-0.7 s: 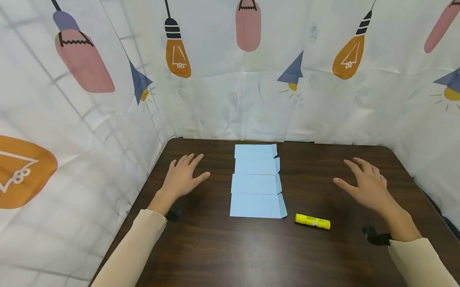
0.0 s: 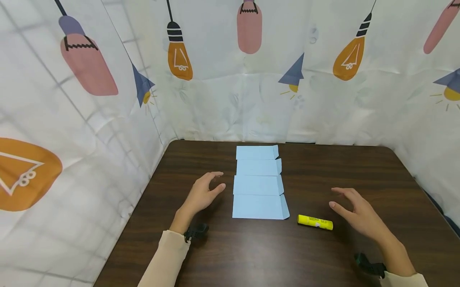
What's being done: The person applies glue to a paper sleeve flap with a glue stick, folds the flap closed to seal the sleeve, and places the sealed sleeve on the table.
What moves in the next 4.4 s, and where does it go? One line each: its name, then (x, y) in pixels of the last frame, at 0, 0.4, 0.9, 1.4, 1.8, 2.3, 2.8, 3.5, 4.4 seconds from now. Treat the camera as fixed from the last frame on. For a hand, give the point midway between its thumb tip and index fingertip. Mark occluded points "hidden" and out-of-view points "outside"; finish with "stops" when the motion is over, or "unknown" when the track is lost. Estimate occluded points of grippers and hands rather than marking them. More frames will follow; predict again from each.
yellow glue stick: (317, 222) (317, 222) (316, 222) (317, 222) (316, 218) (311, 195) (300, 180) (290, 166) (286, 172)
small yellow glue stick cap: (302, 219) (302, 219) (301, 219) (302, 219) (302, 215) (299, 190) (289, 173) (279, 159) (274, 167)
left hand: (216, 181) (222, 183) (236, 189) (244, 201) (245, 203) (247, 195) (250, 181) (249, 168) (257, 170)
right hand: (327, 198) (320, 212) (309, 222) (310, 227) (310, 222) (308, 199) (295, 183) (285, 168) (279, 175)

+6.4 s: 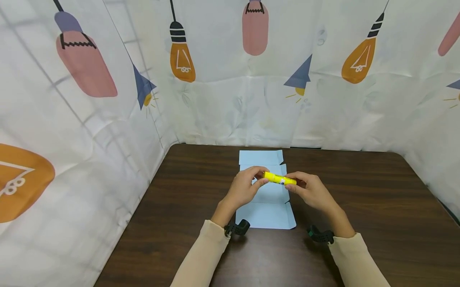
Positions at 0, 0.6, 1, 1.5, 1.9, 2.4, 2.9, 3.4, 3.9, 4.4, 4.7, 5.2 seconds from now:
yellow glue stick: (282, 180) (300, 172) (300, 172) (299, 172) (300, 171) (303, 170) (302, 171) (301, 171) (299, 171) (300, 171) (301, 169) (300, 166)
small yellow glue stick cap: (268, 175) (240, 160) (243, 161) (244, 163) (239, 162) (231, 167) (224, 171) (223, 175) stops
left hand: (263, 178) (234, 160) (237, 162) (237, 164) (233, 164) (225, 168) (217, 173) (216, 175) (216, 177) (217, 177) (217, 173) (227, 160)
right hand: (279, 184) (299, 176) (298, 176) (298, 176) (299, 175) (301, 174) (300, 174) (300, 174) (297, 175) (298, 175) (300, 173) (297, 171)

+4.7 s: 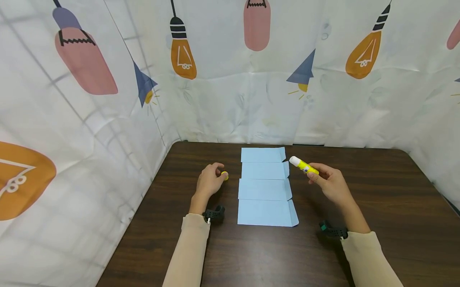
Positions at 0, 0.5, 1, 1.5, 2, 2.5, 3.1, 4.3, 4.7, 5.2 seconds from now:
yellow glue stick: (304, 167) (302, 164) (292, 166) (283, 170) (280, 172) (278, 173) (276, 170) stops
left hand: (219, 171) (228, 158) (255, 165) (269, 172) (271, 175) (270, 174) stops
right hand: (303, 171) (299, 169) (289, 173) (280, 177) stops

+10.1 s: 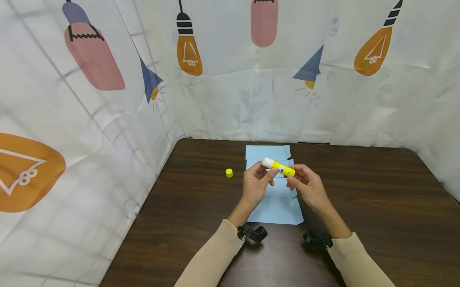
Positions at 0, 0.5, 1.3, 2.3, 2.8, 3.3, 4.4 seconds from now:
yellow glue stick: (279, 167) (279, 167) (280, 168) (279, 168) (279, 168) (283, 167) (308, 180)
left hand: (271, 168) (272, 168) (274, 169) (272, 169) (273, 168) (276, 170) (268, 188)
right hand: (282, 175) (284, 176) (286, 180) (283, 174) (282, 173) (286, 171) (312, 177)

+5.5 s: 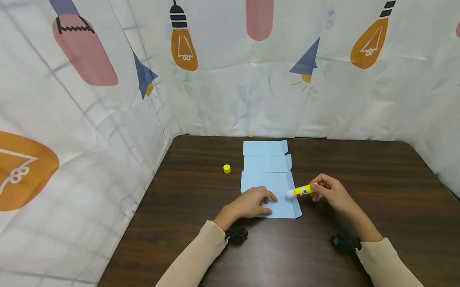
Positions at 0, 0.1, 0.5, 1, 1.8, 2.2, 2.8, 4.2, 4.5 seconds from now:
right hand: (305, 187) (305, 187) (301, 187) (295, 184) (295, 188) (298, 188) (298, 192) stops

